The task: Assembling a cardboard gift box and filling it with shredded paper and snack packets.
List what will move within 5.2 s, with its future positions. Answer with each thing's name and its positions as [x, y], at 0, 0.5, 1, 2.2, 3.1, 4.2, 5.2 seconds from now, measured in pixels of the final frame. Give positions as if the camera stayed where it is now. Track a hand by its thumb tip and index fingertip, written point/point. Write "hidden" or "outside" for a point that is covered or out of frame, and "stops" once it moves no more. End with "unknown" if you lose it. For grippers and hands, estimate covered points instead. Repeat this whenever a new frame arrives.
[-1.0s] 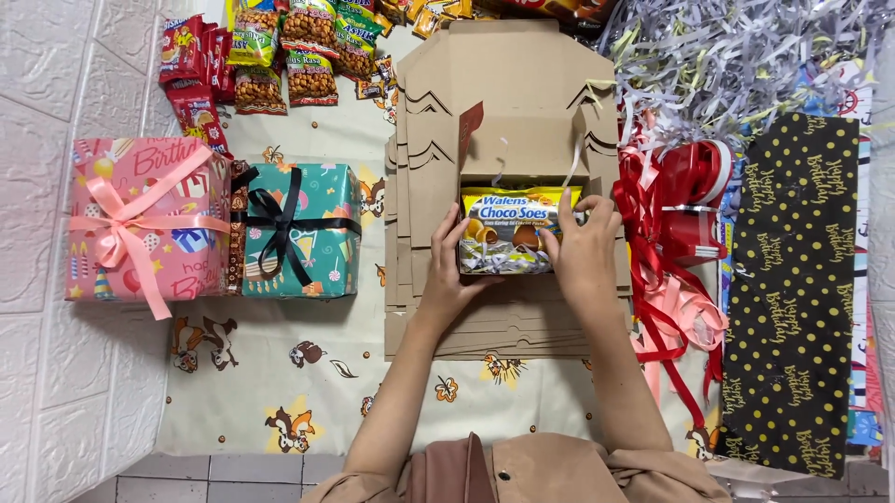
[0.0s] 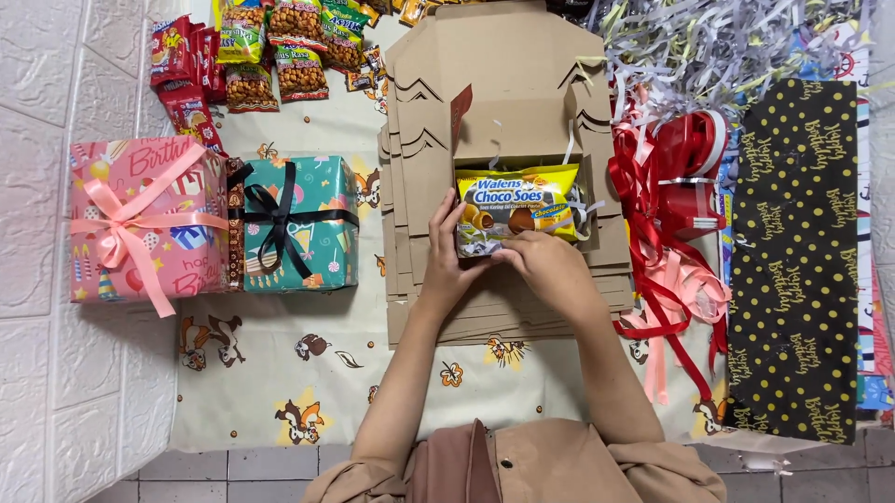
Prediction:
yellow Walens Choco Soes packet: [517, 205] [516, 201] [511, 206] [494, 211] stops
orange-yellow So Yumie packet: hidden hidden hidden outside outside [445, 186] [552, 216]
left hand: [503, 260]/[465, 204] [503, 260]/[464, 204] [487, 261]/[454, 218] [416, 203]/[428, 186] [378, 167]/[393, 156] [455, 217]/[412, 163] [496, 252]/[505, 232]
right hand: [500, 252]/[502, 247] [535, 245]/[532, 228] [535, 226]/[541, 197] [430, 19]/[412, 4] outside [566, 213]/[521, 227] [585, 185]/[611, 106]

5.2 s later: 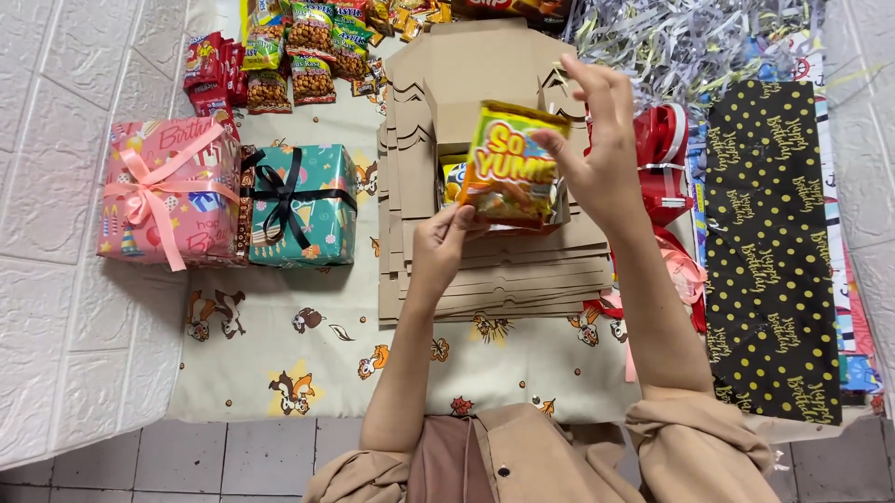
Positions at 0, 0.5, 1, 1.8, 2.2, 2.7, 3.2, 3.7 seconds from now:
open cardboard gift box: [496, 182] [496, 182] [495, 173] [495, 170] [478, 170] [465, 155] stops
yellow Walens Choco Soes packet: [456, 183] [456, 183] [456, 183] [456, 183] [456, 183] [483, 161] [430, 125] [430, 125]
orange-yellow So Yumie packet: [513, 165] [485, 171] [464, 188] [456, 193] [456, 193] [456, 193] [456, 193] hidden
left hand: [472, 212]/[483, 200] [422, 196]/[418, 180] [441, 206]/[424, 175] [453, 221]/[432, 188] [437, 218]/[426, 192] [362, 187]/[354, 164] [444, 189]/[456, 158] [427, 169]/[437, 154]
right hand: [535, 131]/[558, 70] [500, 173]/[525, 116] [475, 207]/[462, 167] [552, 192]/[591, 155] [522, 209]/[555, 174] [483, 202]/[501, 162] [450, 136]/[447, 82] [345, 103]/[334, 81]

